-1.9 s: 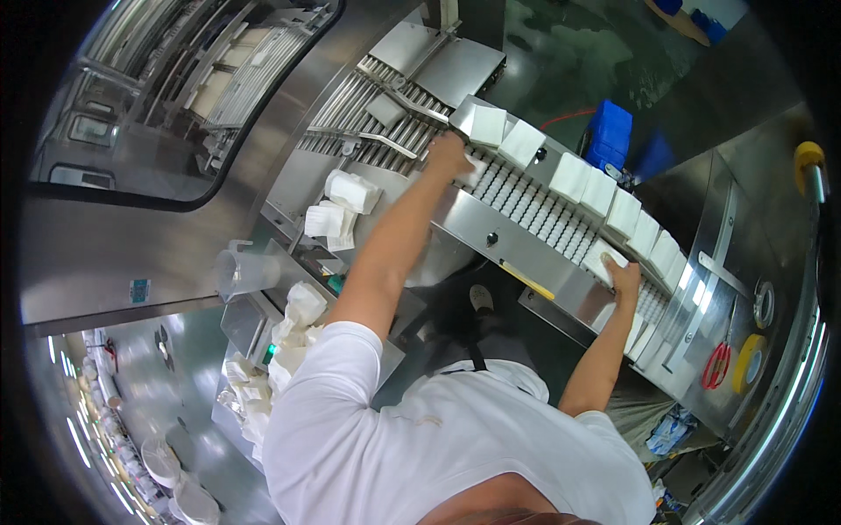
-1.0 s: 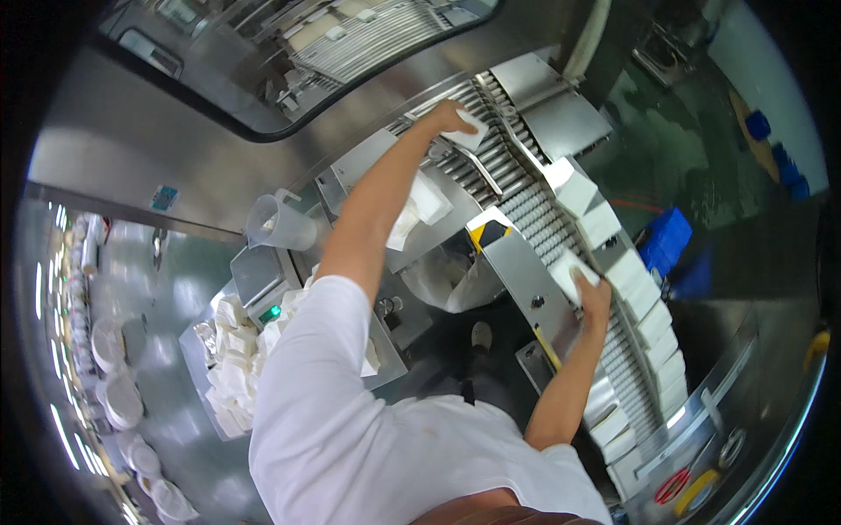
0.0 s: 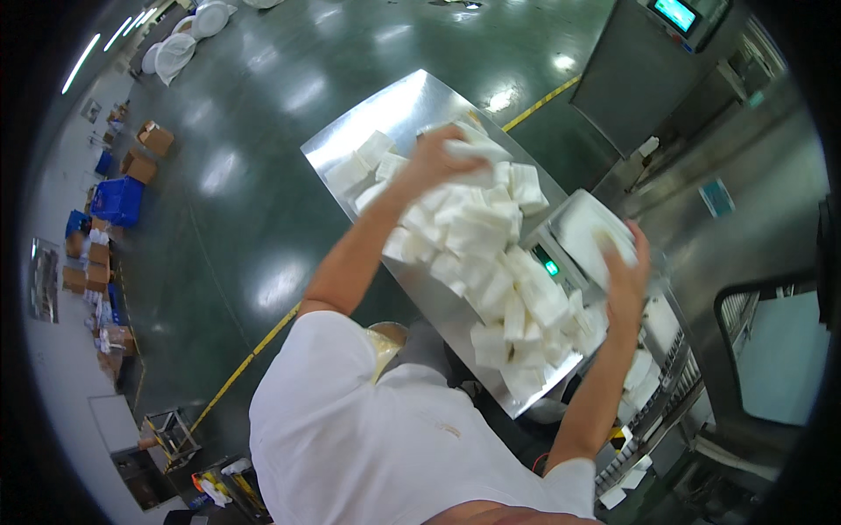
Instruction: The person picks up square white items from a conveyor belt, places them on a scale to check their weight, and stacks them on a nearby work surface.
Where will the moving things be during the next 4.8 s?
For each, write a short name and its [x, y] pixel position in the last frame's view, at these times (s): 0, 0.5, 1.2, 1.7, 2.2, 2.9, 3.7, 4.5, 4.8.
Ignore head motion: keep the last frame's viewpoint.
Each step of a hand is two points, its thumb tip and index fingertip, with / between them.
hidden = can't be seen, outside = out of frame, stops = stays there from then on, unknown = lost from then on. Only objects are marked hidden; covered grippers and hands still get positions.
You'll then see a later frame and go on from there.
white folded wipe stack: [594, 234] [434, 144] hidden hidden hidden hidden hidden hidden hidden
white folded wipe stack: [470, 154] [353, 138] hidden hidden hidden hidden hidden hidden hidden
white folded wipe stack: hidden hidden hidden hidden hidden hidden [591, 502] [572, 480] [455, 203]
white folded wipe stack: hidden hidden hidden hidden hidden hidden outside [546, 522] [581, 334]
left hand: [485, 170]/[476, 155] [360, 128]/[357, 129] [360, 121]/[352, 108] [626, 345]/[642, 332] [604, 484]/[609, 489] outside [578, 505]/[598, 496] [559, 482]/[580, 466] [458, 226]/[444, 197]
right hand: [605, 251]/[622, 230] [437, 133]/[441, 140] [451, 132]/[469, 128] outside outside outside outside [540, 519]/outside [568, 346]/[597, 334]

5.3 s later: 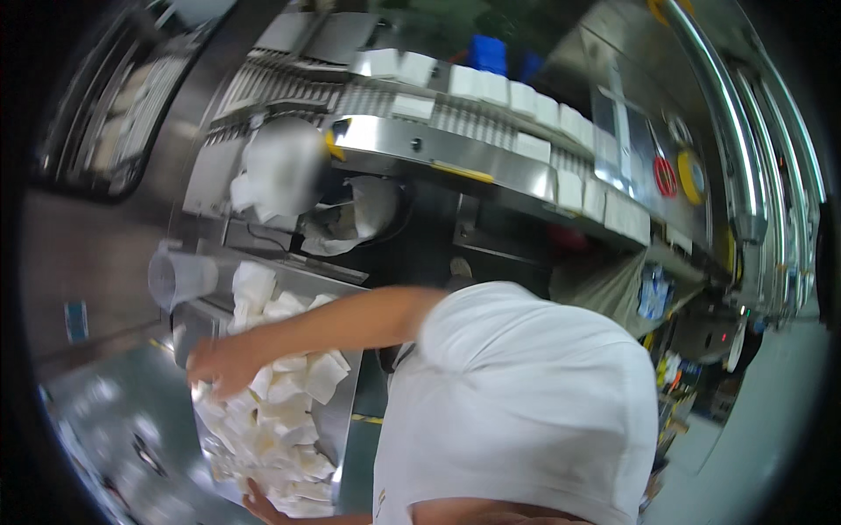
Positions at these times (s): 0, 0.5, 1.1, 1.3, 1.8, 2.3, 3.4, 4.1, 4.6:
white folded wipe stack: hidden hidden [434, 125] [474, 121] [281, 82] hidden hidden hidden hidden
white folded wipe stack: hidden [535, 134] [577, 147] [563, 122] [439, 98] [518, 155] [209, 417] hidden hidden
white folded wipe stack: hidden hidden hidden hidden hidden hidden hidden [549, 171] [498, 136]
left hand: [246, 480]/[244, 489] [361, 225]/[343, 201] [422, 117]/[408, 109] [481, 124]/[467, 109] [278, 84]/[262, 85] [360, 81]/[345, 81] [250, 467]/[252, 472] [332, 167]/[323, 149] [366, 93]/[344, 85]
right hand: [224, 403]/[198, 390] [599, 184]/[605, 182] [576, 186]/[583, 181] [565, 156]/[570, 149] [453, 116]/[455, 113] [513, 138]/[520, 136] [213, 433]/[202, 415] [551, 176]/[560, 175] [499, 143]/[502, 141]

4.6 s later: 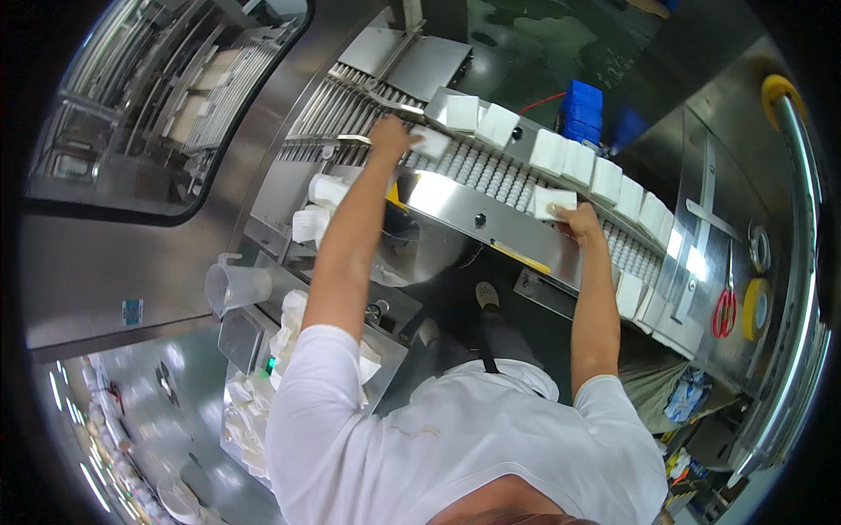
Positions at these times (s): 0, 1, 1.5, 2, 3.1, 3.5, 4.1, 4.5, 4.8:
white folded wipe stack: [553, 203] [489, 170] [504, 170] [289, 257] hidden hidden hidden hidden hidden
white folded wipe stack: [428, 142] [383, 123] [450, 136] [239, 345] hidden hidden hidden hidden hidden
white folded wipe stack: hidden hidden hidden hidden [503, 236] [581, 233] [609, 225] [500, 178] [527, 194]
white folded wipe stack: hidden hidden hidden hidden [385, 178] [385, 178] [572, 213] [374, 128] [440, 137]
left hand: [419, 141]/[397, 128] [382, 131]/[378, 121] [447, 134]/[434, 127] [255, 352]/[229, 348] [239, 440]/[223, 438] [469, 197]/[448, 177] [571, 219]/[556, 198] [380, 135]/[370, 122] [447, 150]/[428, 130]
right hand: [553, 211]/[557, 209] [493, 173]/[491, 166] [504, 179]/[514, 173] [293, 262]/[292, 226] [419, 251]/[418, 242] [585, 230]/[599, 233] [614, 219]/[617, 217] [500, 172]/[502, 175] [528, 192]/[538, 188]

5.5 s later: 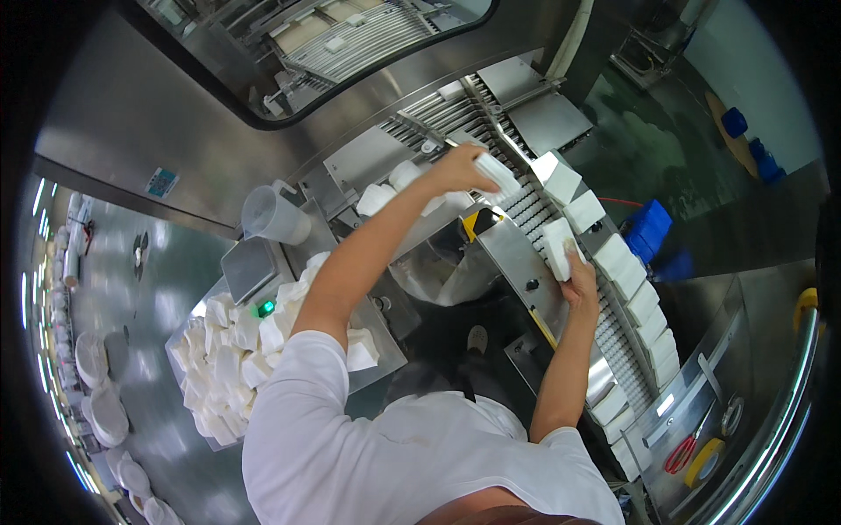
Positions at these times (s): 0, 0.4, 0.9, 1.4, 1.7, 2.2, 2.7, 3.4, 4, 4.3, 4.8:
white folded wipe stack: [561, 248] [551, 232] [593, 297] [507, 211] [202, 285] [201, 337] hidden hidden hidden hidden hidden
white folded wipe stack: [495, 177] [463, 120] [548, 207] [310, 267] [164, 352] [190, 364] hidden hidden hidden hidden hidden
white folded wipe stack: hidden hidden hidden hidden hidden hidden [578, 314] [586, 329] [594, 325] [564, 281] [575, 292]
white folded wipe stack: hidden hidden hidden hidden hidden hidden hidden [491, 191] [559, 278] [520, 206] [483, 215]
left hand: [496, 189]/[488, 169] [466, 130]/[465, 116] [552, 210]/[548, 194] [390, 267]/[372, 222] [178, 352]/[167, 349] [184, 346]/[184, 345] [157, 336]/[149, 335] [498, 184]/[484, 158] [554, 275]/[555, 257] [522, 214]/[519, 194] [479, 153]/[472, 143]
right hand: [571, 242]/[563, 242] [555, 231]/[554, 230] [595, 300]/[611, 303] [518, 210]/[545, 194] [219, 266]/[217, 252] [216, 321]/[214, 298] [591, 337]/[599, 341] [585, 326]/[599, 334] [593, 321]/[609, 328] [571, 281]/[574, 276] [574, 288]/[590, 289]

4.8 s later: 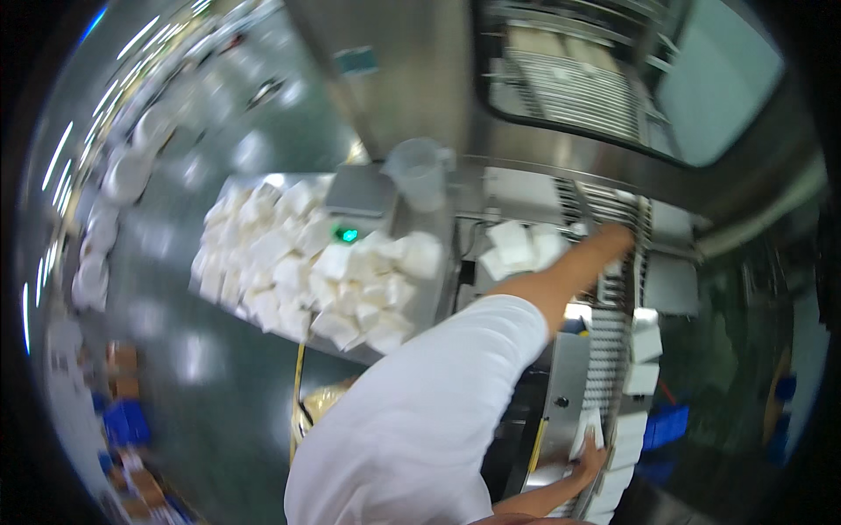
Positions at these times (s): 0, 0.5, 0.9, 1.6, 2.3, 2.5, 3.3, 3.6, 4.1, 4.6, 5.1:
white folded wipe stack: [587, 433] [619, 374] [266, 176] hidden hidden hidden hidden hidden hidden hidden hidden
white folded wipe stack: [594, 323] [556, 304] [203, 233] hidden hidden hidden hidden hidden hidden hidden hidden
white folded wipe stack: hidden hidden hidden [587, 453] [584, 429] [590, 410] [596, 398] [599, 385] [454, 292] hidden hidden
white folded wipe stack: hidden hidden hidden hidden [622, 266] [606, 290] [612, 335] [614, 289] [324, 283] hidden hidden
left hand: [613, 260]/[613, 247] [540, 326]/[555, 290] [206, 233]/[209, 233] [222, 234]/[205, 224] [608, 307]/[617, 286] [607, 292]/[612, 261] [600, 348]/[612, 316] [602, 310]/[610, 282] [331, 308]/[330, 276] [271, 255]/[251, 229] [469, 496]/[510, 505]
right hand: [591, 430]/[599, 439] [611, 373]/[634, 374] [246, 185]/[260, 172] [559, 400]/[566, 402] [590, 432]/[590, 434] [590, 411]/[591, 418] [598, 401]/[600, 397] [600, 393]/[605, 386] [462, 304]/[476, 275] [296, 256]/[310, 240] outside

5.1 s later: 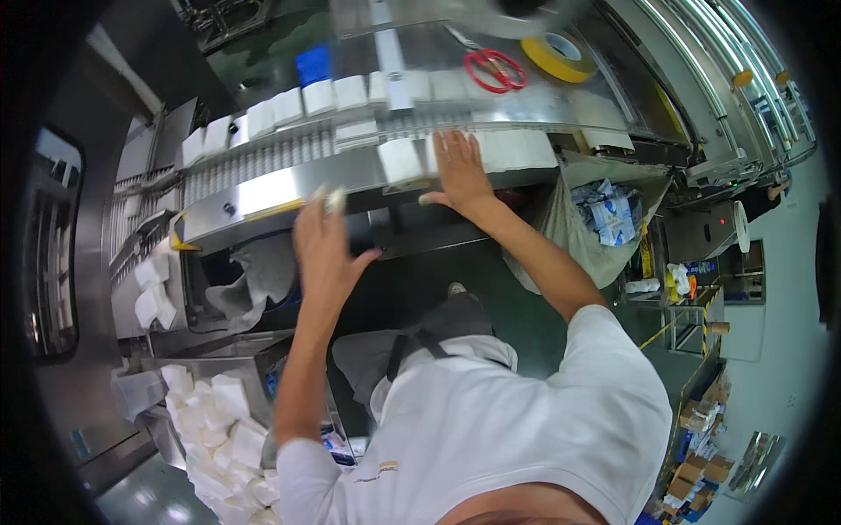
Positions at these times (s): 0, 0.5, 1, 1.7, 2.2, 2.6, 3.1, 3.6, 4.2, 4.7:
white folded wipe stack: [399, 160] [441, 137] hidden hidden hidden hidden hidden hidden hidden hidden
white folded wipe stack: hidden hidden [482, 151] [465, 151] hidden hidden hidden hidden hidden hidden
white folded wipe stack: hidden hidden hidden [510, 142] [510, 142] [502, 141] [467, 229] [546, 283] [603, 251] [657, 253]
left hand: [361, 253]/[328, 204] [382, 183]/[387, 157] [380, 130]/[370, 111] [423, 184]/[420, 159] [397, 258]/[387, 236] [459, 271]/[456, 247] [468, 243]/[452, 205] [554, 272]/[549, 270] [607, 238]/[602, 235] [660, 246]/[651, 243]
right hand: [422, 193]/[432, 141] [438, 143]/[437, 125] [490, 134]/[501, 117] [472, 160]/[469, 140] [413, 109]/[422, 104] [499, 171]/[499, 134] [486, 233]/[476, 208] [563, 284]/[563, 263] [687, 155]/[685, 154] [658, 228]/[645, 225]

